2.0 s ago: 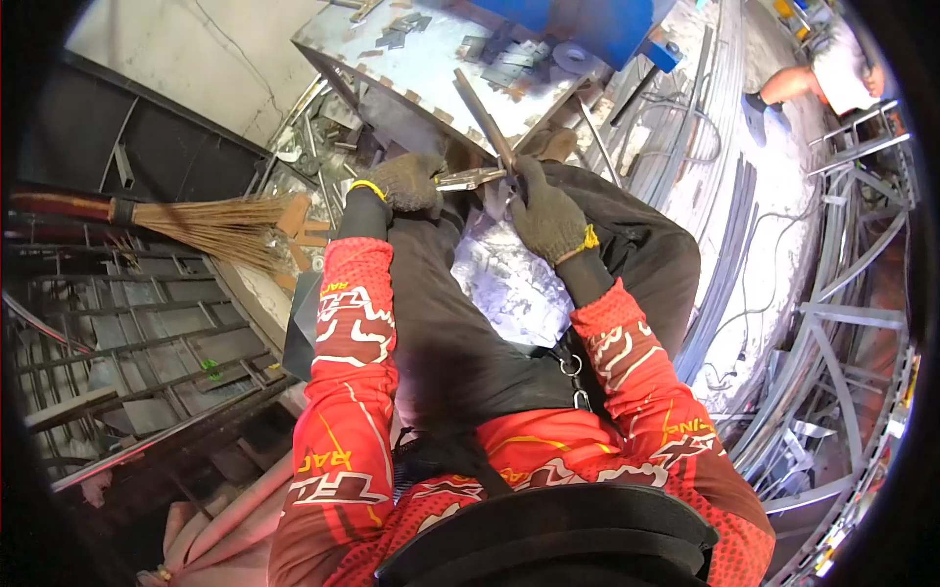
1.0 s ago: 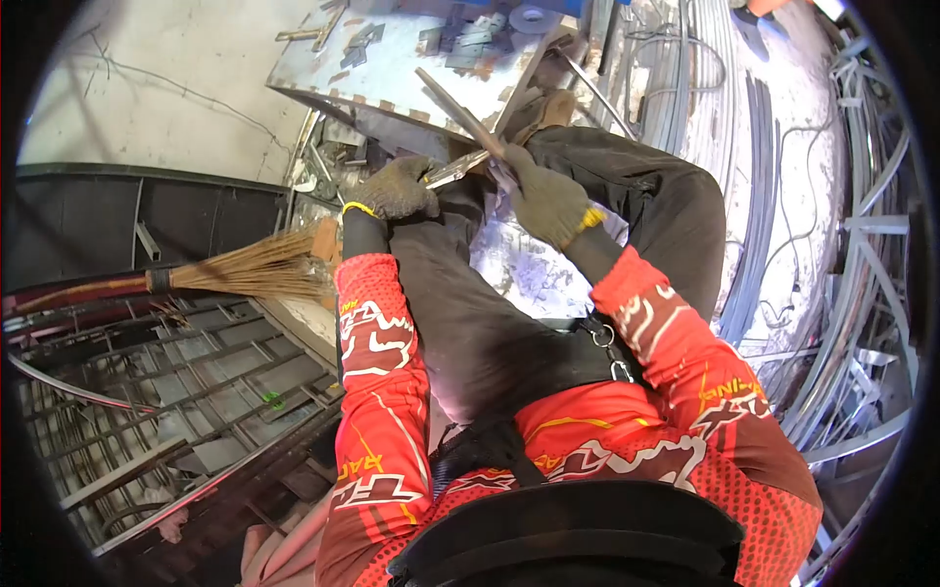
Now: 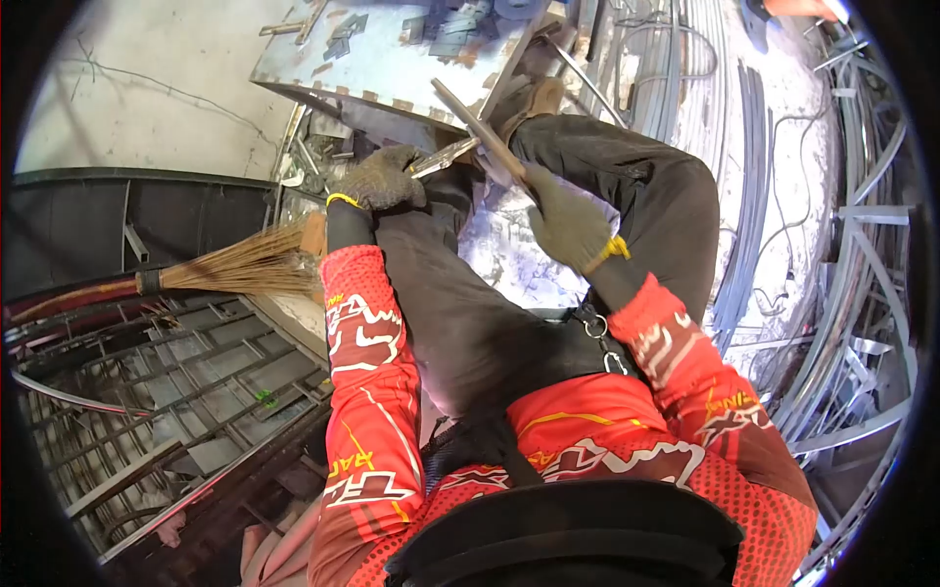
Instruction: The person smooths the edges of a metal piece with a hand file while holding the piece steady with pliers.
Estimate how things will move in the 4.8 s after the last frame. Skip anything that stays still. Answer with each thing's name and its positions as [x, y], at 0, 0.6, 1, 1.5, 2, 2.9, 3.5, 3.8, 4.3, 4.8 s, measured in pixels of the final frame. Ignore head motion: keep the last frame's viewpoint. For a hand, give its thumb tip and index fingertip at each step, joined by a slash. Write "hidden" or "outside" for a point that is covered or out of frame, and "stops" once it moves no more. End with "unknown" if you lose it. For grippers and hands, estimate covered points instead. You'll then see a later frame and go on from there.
hand file with yellow-black handle: [489, 139] [484, 122] [497, 137] [559, 118] [517, 114] [482, 112] [513, 96] [469, 101] [462, 99] [456, 91]
locking pliers: [433, 164] [433, 163] [432, 164] [420, 144] [426, 124] [428, 128] [428, 123] [427, 123] [420, 125] [418, 122]
small metal plate: [479, 139] [477, 139] [476, 138] [459, 112] [460, 87] hidden hidden hidden [442, 96] [441, 91]
left hand: [420, 203]/[424, 169] [422, 202]/[423, 167] [420, 204]/[421, 168] [403, 175]/[391, 149] [440, 145]/[395, 131] [425, 148]/[399, 131] [418, 144]/[398, 129] [419, 147]/[399, 130] [415, 150]/[394, 139] [414, 149]/[394, 139]
right hand: [536, 207]/[529, 174] [525, 185]/[519, 152] [538, 213]/[538, 174] [570, 198]/[587, 154] [552, 204]/[558, 155] [520, 181]/[520, 142] [538, 160]/[546, 122] [512, 167]/[511, 131] [502, 155]/[499, 123] [501, 145]/[494, 117]

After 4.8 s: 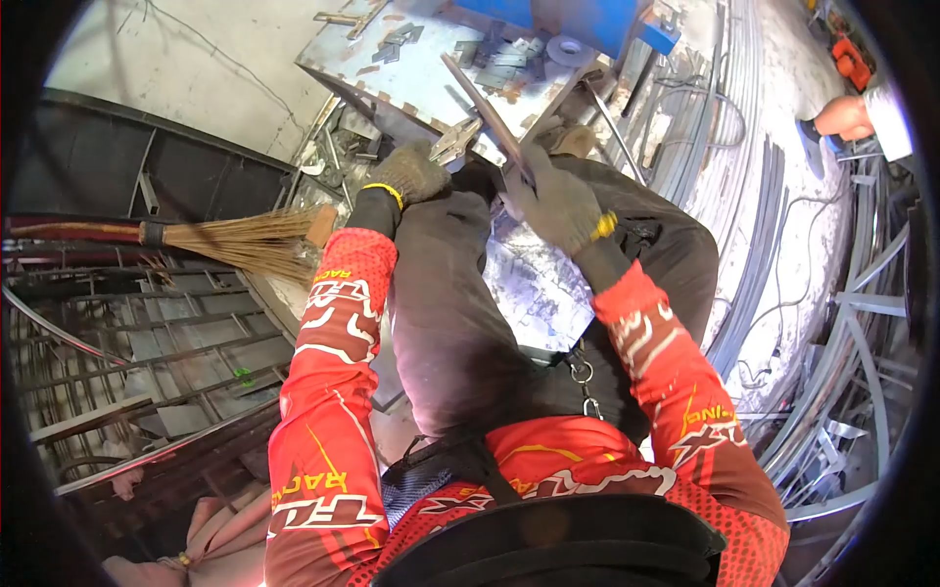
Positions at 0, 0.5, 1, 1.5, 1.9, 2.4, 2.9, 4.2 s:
hand file with yellow-black handle: [495, 125] [497, 53] [483, 117] [475, 123] [494, 141] [510, 145] [471, 117] [563, 169]
locking pliers: [451, 145] [451, 145] [451, 143] [448, 148] [450, 148] [449, 148] [447, 150] [511, 199]
small metal plate: [479, 120] [479, 119] [477, 123] [474, 127] [476, 126] [478, 121] hidden [460, 159]
left hand: [442, 171]/[424, 156] [445, 179]/[425, 155] [444, 169]/[426, 157] [438, 173]/[426, 161] [438, 174]/[426, 160] [436, 173]/[425, 157] [431, 172]/[421, 159] [544, 204]/[539, 206]
right hand: [526, 186]/[525, 158] [525, 122]/[531, 93] [506, 172]/[512, 134] [506, 175]/[508, 139] [526, 193]/[530, 158] [538, 217]/[544, 172] [503, 174]/[506, 136] [566, 252]/[581, 215]

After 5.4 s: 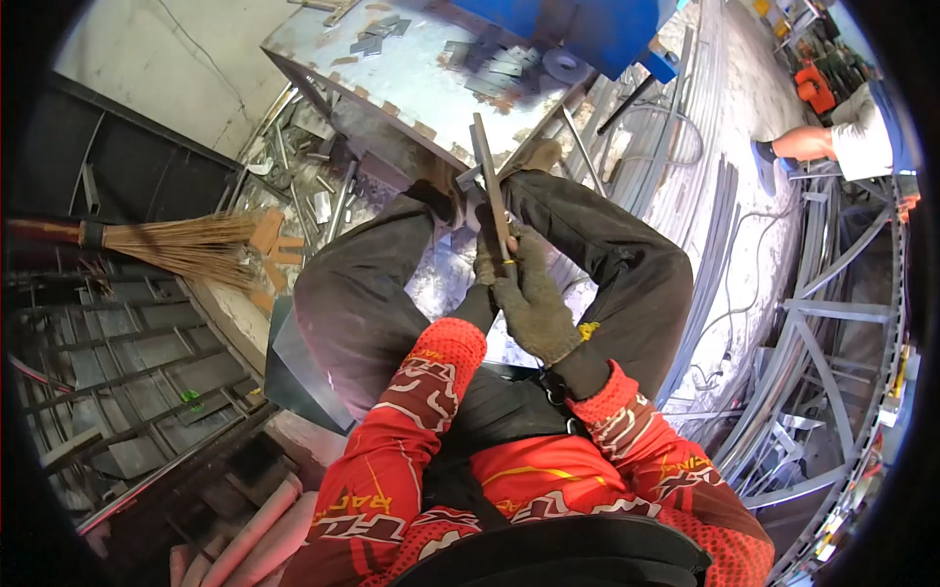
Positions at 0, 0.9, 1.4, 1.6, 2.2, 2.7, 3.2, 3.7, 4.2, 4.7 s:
hand file with yellow-black handle: [493, 194] [489, 182] [489, 178] [498, 222] [496, 166] [548, 180] [471, 178] [489, 183] [486, 182] [481, 177]
locking pliers: [483, 214] [481, 216] [475, 214] [482, 210] [482, 213] [424, 198] [422, 194] [440, 197] [434, 195] [434, 193]
small metal plate: [472, 176] [467, 175] [469, 175] [470, 175] [468, 171] [451, 170] [446, 165] [464, 175] [459, 169] [459, 167]
left hand: [483, 211]/[510, 229] [485, 217]/[517, 231] [471, 223]/[504, 237] [478, 211]/[509, 225] [498, 206]/[515, 208] [451, 211]/[435, 223] [440, 216]/[408, 221] [457, 226]/[425, 238] [453, 223]/[431, 236] [456, 223]/[427, 230]
right hand: [501, 282]/[512, 247] [491, 255]/[498, 217] [482, 256]/[491, 218] [500, 306]/[508, 265] [510, 255]/[515, 221] [552, 259]/[564, 224] [495, 253]/[500, 216] [505, 260]/[516, 224] [503, 250]/[514, 217] [504, 241]/[510, 210]

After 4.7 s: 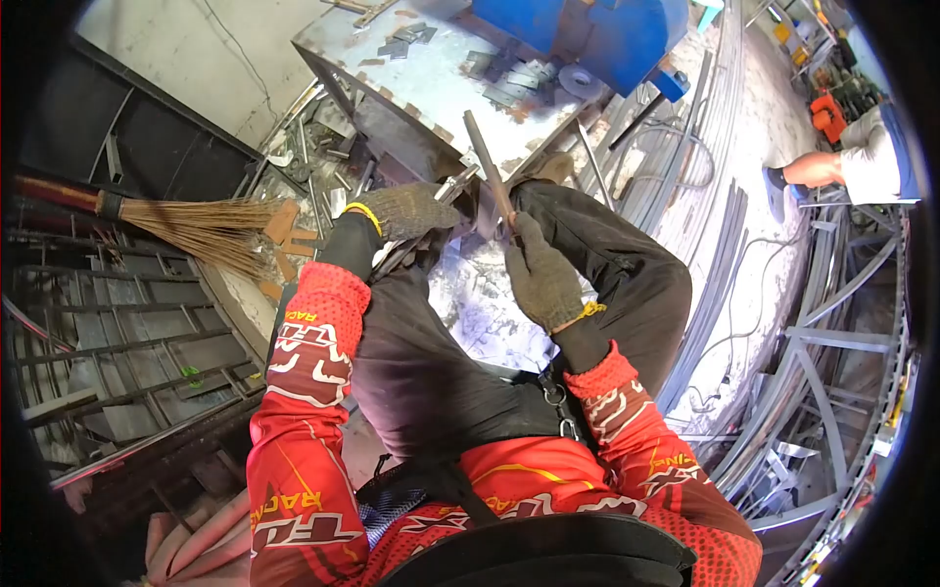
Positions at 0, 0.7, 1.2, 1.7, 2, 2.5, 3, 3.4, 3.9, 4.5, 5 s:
hand file with yellow-black handle: [493, 179] [488, 149] [488, 175] [495, 184] [488, 151] [491, 153] [490, 175] [490, 162] [487, 170] [552, 163] [580, 85]
locking pliers: [448, 191] [448, 191] [449, 191] [448, 191] [447, 187] [446, 189] [447, 190] [447, 191] [446, 190] [448, 195] [482, 196]
small metal plate: [473, 169] [471, 172] [472, 170] [473, 169] [469, 167] [470, 168] [471, 169] [470, 169] [467, 171] [481, 139] [501, 151]
left hand: [466, 220]/[438, 226] [463, 221]/[437, 229] [455, 223]/[438, 223] [463, 219]/[440, 223] [454, 218]/[431, 222] [450, 211]/[438, 218] [456, 220]/[437, 222] [457, 221]/[436, 224] [465, 222]/[446, 229] [465, 232]/[470, 205] [496, 229]/[490, 189]
right hand: [511, 241]/[519, 213] [492, 208]/[504, 184] [491, 241]/[506, 217] [503, 250]/[512, 228] [493, 210]/[505, 191] [494, 214]/[509, 188] [496, 239]/[508, 221] [491, 222]/[505, 199] [491, 230]/[507, 210] [554, 245]/[552, 215] [523, 181]/[523, 175]

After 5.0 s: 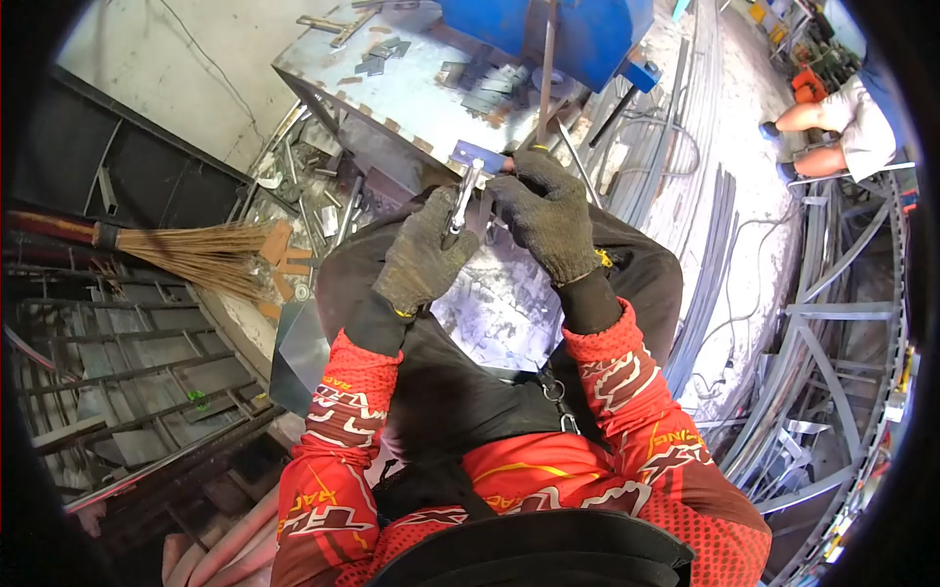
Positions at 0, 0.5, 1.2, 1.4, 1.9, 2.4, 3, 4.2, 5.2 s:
hand file with yellow-black handle: [546, 85] [531, 93] [460, 142] [446, 119] [446, 143] stops
locking pliers: [463, 203] [463, 210] [404, 196] [411, 196] [411, 189] [418, 191] stops
small metal plate: [477, 157] [478, 169] [396, 143] [406, 146] [406, 146] [418, 148] [420, 149] hidden [426, 149]
left hand: [478, 233]/[470, 195] [463, 241]/[456, 200] [433, 214]/[423, 200] [433, 217]/[424, 204] [431, 214]/[413, 206] [437, 219]/[414, 202] stops
right hand: [499, 184]/[500, 178] [494, 182]/[496, 198] [491, 187]/[497, 148] [477, 155]/[477, 117] [528, 171]/[531, 144] [573, 217]/[579, 188] [572, 229]/[576, 199] [607, 270]/[609, 243] [631, 279]/[628, 250]

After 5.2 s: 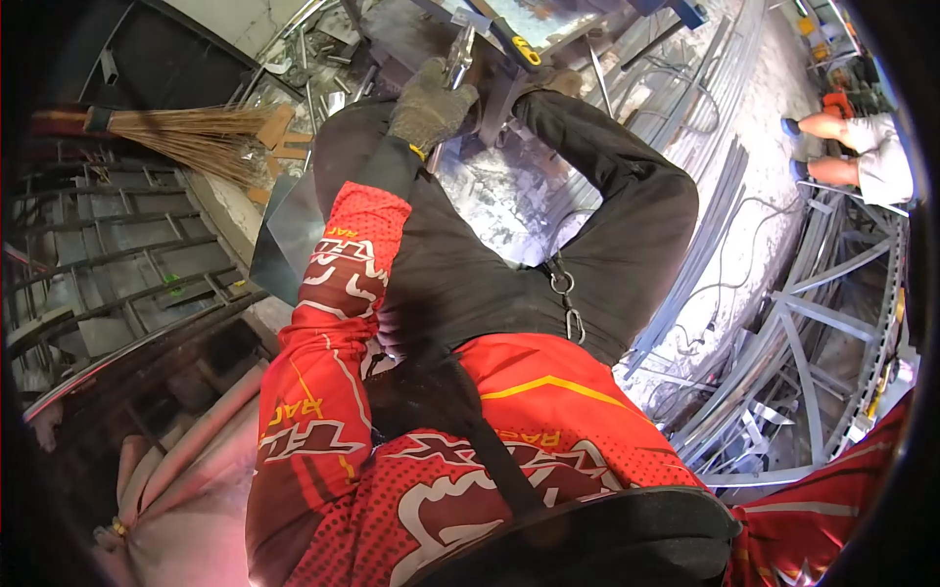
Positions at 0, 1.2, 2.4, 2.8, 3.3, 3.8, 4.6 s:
locking pliers: [458, 62] [460, 62] [462, 64] outside outside outside outside
small metal plate: [472, 21] [472, 22] [474, 24] outside outside outside outside
left hand: [474, 91]/[451, 73] [469, 90]/[450, 79] [470, 90]/[450, 77] outside outside outside outside
right hand: [679, 156]/[676, 133] [706, 109]/[693, 79] [708, 129]/[689, 102] [508, 7]/[512, 6] outside outside outside

